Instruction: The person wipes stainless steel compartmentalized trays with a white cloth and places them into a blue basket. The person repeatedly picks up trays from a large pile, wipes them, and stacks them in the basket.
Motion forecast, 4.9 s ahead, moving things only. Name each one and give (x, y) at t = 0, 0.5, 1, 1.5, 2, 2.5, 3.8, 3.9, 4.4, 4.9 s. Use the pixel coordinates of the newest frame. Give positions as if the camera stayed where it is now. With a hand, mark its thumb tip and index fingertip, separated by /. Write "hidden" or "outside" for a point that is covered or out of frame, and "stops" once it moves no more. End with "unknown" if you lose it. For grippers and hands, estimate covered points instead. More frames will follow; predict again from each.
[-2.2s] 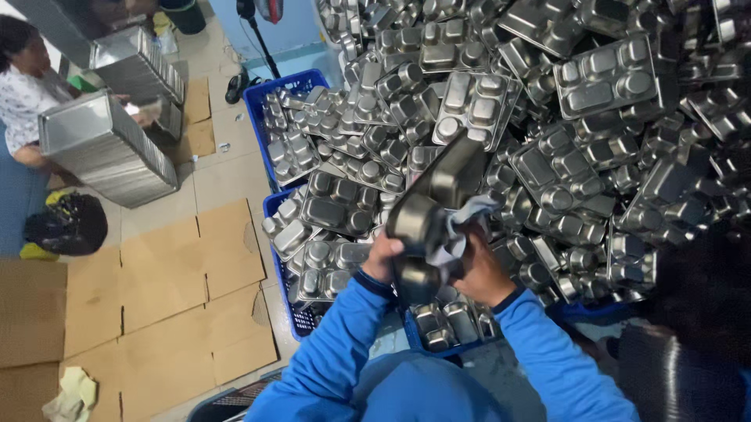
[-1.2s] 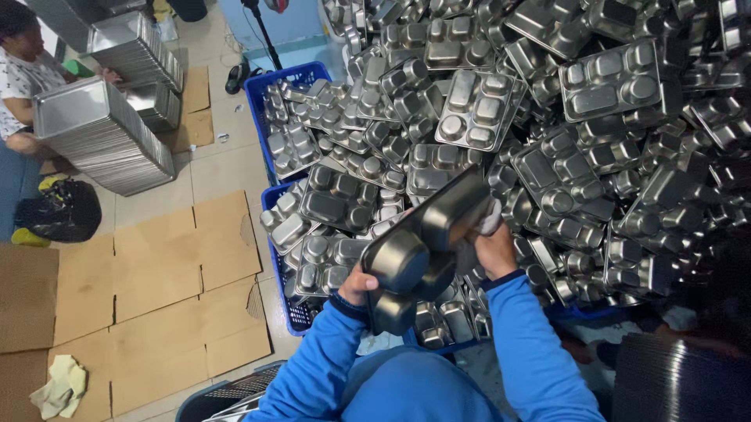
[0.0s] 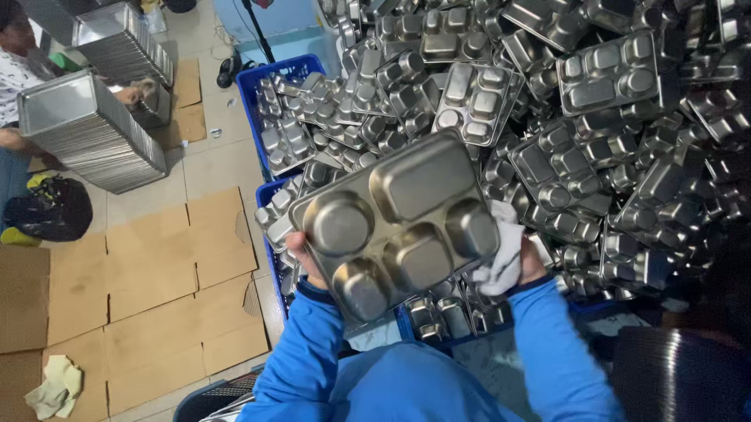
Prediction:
white cloth: (502, 250) (477, 278) (480, 260) (521, 210) (396, 275) (546, 206) outside outside (252, 415) (279, 315)
steel compartment tray: (397, 225) (421, 189) (447, 203) (425, 216) (433, 233) (400, 243) outside outside outside outside
left hand: (301, 235)/(339, 199) (419, 283)/(416, 201) (399, 252)/(363, 212) (355, 245)/(377, 231) (383, 260)/(396, 233) (297, 268)/(330, 246) outside outside outside (279, 330)/(284, 318)
right hand: (515, 201)/(498, 185) (467, 242)/(455, 230) (484, 243)/(478, 233) (499, 226)/(520, 205) (401, 296)/(391, 287) (551, 242)/(562, 205) outside outside (250, 421)/(251, 412) (334, 283)/(333, 283)

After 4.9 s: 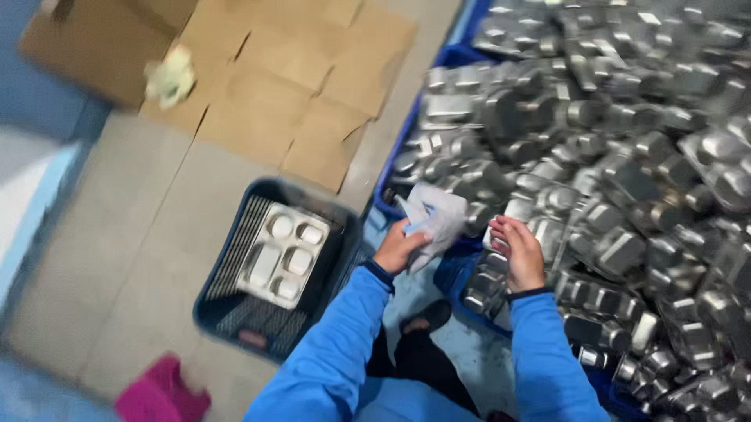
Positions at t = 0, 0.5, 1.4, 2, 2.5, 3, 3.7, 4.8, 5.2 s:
white cloth: (433, 220) (603, 263) (632, 226) (624, 241) (642, 246) (617, 231) (567, 288) (699, 339) (637, 345)
left hand: (427, 237)/(434, 225) (616, 318)/(625, 285) (678, 140)/(673, 135) outside (698, 196)/(744, 158) (619, 234)/(637, 198) (607, 241)/(640, 218) (565, 252)/(622, 237) (556, 175)/(596, 172)
right hand: (506, 230)/(496, 223) (612, 276)/(593, 256) (663, 245)/(655, 233) (675, 270)/(664, 256) (659, 246)/(647, 230) (627, 216)/(644, 204) (548, 298)/(619, 275) (698, 329)/outside (632, 343)/(683, 340)

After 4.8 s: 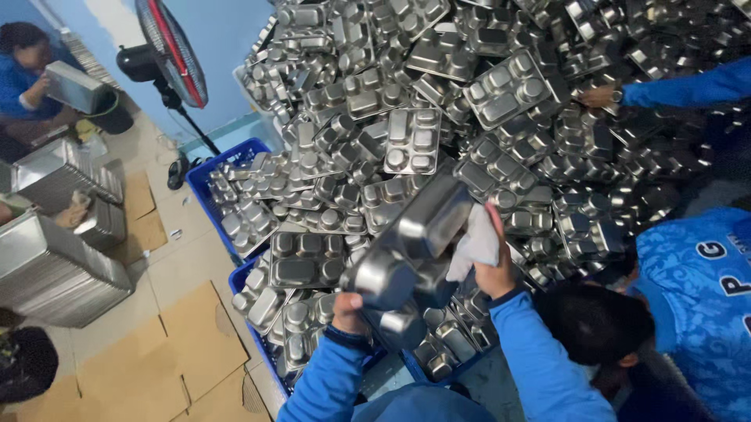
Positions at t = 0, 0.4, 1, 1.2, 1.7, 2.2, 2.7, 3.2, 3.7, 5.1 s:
white cloth: (475, 244) (472, 279) (480, 232) (501, 248) (404, 344) (392, 340) (547, 279) (580, 278) (468, 360) (427, 369)
steel compartment tray: (411, 260) (394, 262) (434, 291) (431, 294) (398, 217) (387, 205) (465, 261) (470, 255) (407, 317) outside
left hand: (356, 301)/(382, 255) (315, 275)/(339, 247) (433, 380)/(454, 296) (378, 357)/(408, 289) (344, 281)/(361, 237) (359, 274)/(370, 226) (403, 327)/(441, 291) (400, 277)/(407, 268) (355, 335)/(360, 322) (415, 363)/(419, 354)
right hand: (469, 241)/(483, 205) (471, 281)/(476, 252) (504, 223)/(496, 205) (514, 214)/(498, 213) (417, 299)/(423, 280) (411, 300)/(417, 280) (554, 266)/(545, 252) (572, 272)/(576, 251) (445, 332)/(450, 326) (424, 351)/(416, 354)

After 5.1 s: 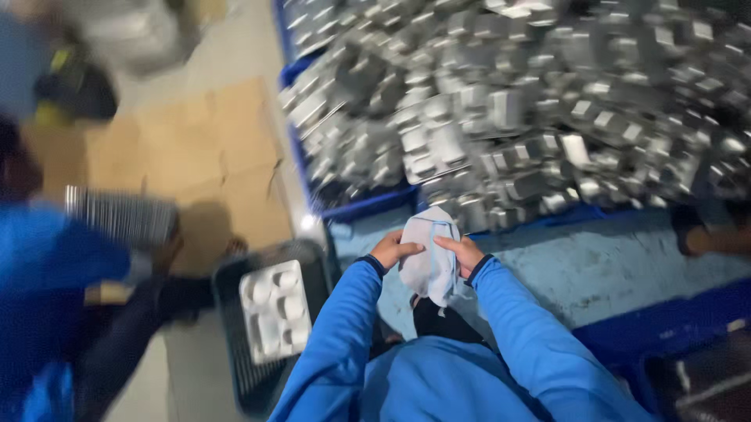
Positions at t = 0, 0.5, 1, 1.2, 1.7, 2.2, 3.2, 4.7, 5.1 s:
white cloth: (429, 254) (525, 159) (633, 144) (629, 136) (664, 137) outside (736, 100) outside (641, 130)
steel compartment tray: (696, 62) (696, 62) (696, 62) (696, 62) outside outside outside (712, 72) outside
left hand: (422, 245)/(428, 238) (537, 190)/(542, 169) (622, 101)/(612, 89) (652, 50)/(638, 48) outside (616, 48)/(609, 42) (551, 81)/(551, 82) (541, 109)/(558, 111) (630, 136)/(611, 83)
right hand: (435, 238)/(425, 237) (549, 163)/(531, 164) (648, 141)/(643, 135) (657, 135)/(652, 132) (689, 130)/(672, 127) outside/(750, 51) outside/(740, 70) (732, 127)/outside (636, 144)/(638, 127)

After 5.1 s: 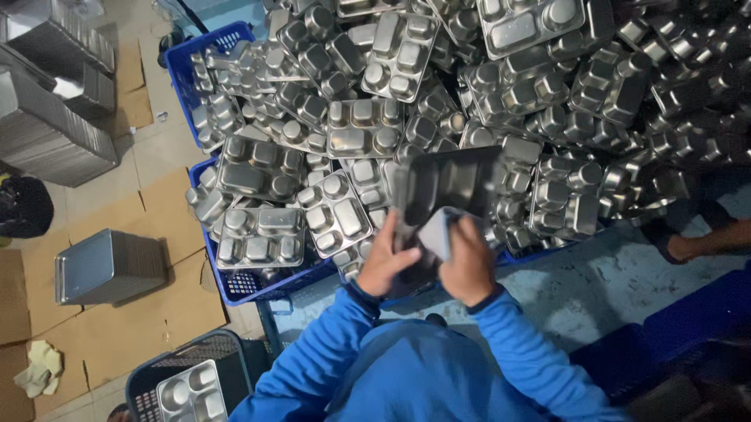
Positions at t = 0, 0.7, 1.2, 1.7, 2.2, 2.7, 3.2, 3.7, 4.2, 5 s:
white cloth: (441, 232) (544, 227) (515, 206) (452, 285) (337, 314) (263, 369) (311, 312) (378, 225) (377, 174) (354, 193)
steel compartment tray: (446, 211) (444, 202) (455, 236) (394, 260) (279, 360) outside stops
left hand: (417, 249)/(402, 198) (390, 224)/(390, 202) (402, 212)/(406, 190) (363, 300)/(355, 290) (280, 410)/(273, 400) outside (297, 315)/(302, 303) (372, 229)/(374, 217) (338, 188)/(349, 171) (338, 181)/(324, 161)
right hand: (441, 245)/(438, 230) (559, 219)/(563, 204) (498, 220)/(512, 202) (425, 260)/(441, 263) (314, 313)/(321, 299) (245, 369)/(248, 351) (306, 304)/(303, 298) (403, 219)/(413, 214) (403, 175)/(404, 157) (384, 196)/(405, 170)

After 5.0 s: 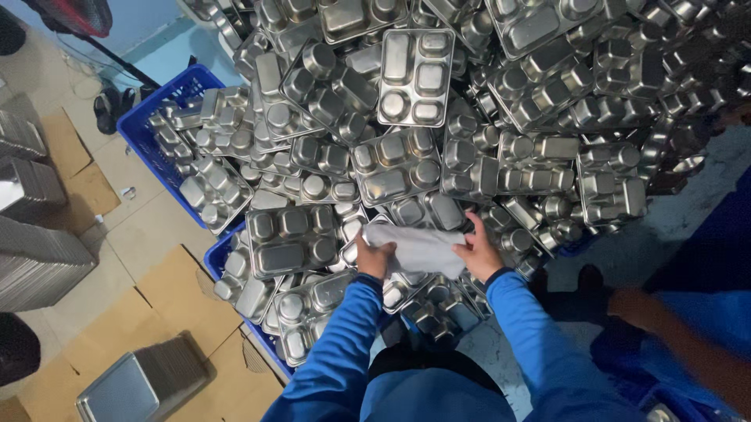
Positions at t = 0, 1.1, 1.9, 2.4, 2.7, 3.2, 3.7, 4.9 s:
white cloth: (418, 251) (485, 187) (439, 77) (460, 68) (483, 62) (468, 54) (506, 130) (482, 178)
steel compartment tray: (415, 77) (415, 77) (415, 77) (415, 77) (445, 37) (436, 38) (459, 100) (367, 183)
left hand: (397, 244)/(371, 224) (508, 183)/(495, 172) (472, 144)/(459, 137) (465, 167)/(450, 162) (461, 173)/(448, 169) (456, 166)/(440, 167) (425, 136)/(436, 124) (334, 218)/(344, 215)
right hand: (453, 247)/(465, 213) (511, 178)/(502, 181) (439, 85)/(425, 72) (461, 81)/(452, 69) (471, 64)/(486, 57) (460, 51)/(465, 42) (495, 124)/(484, 124) (472, 165)/(500, 120)

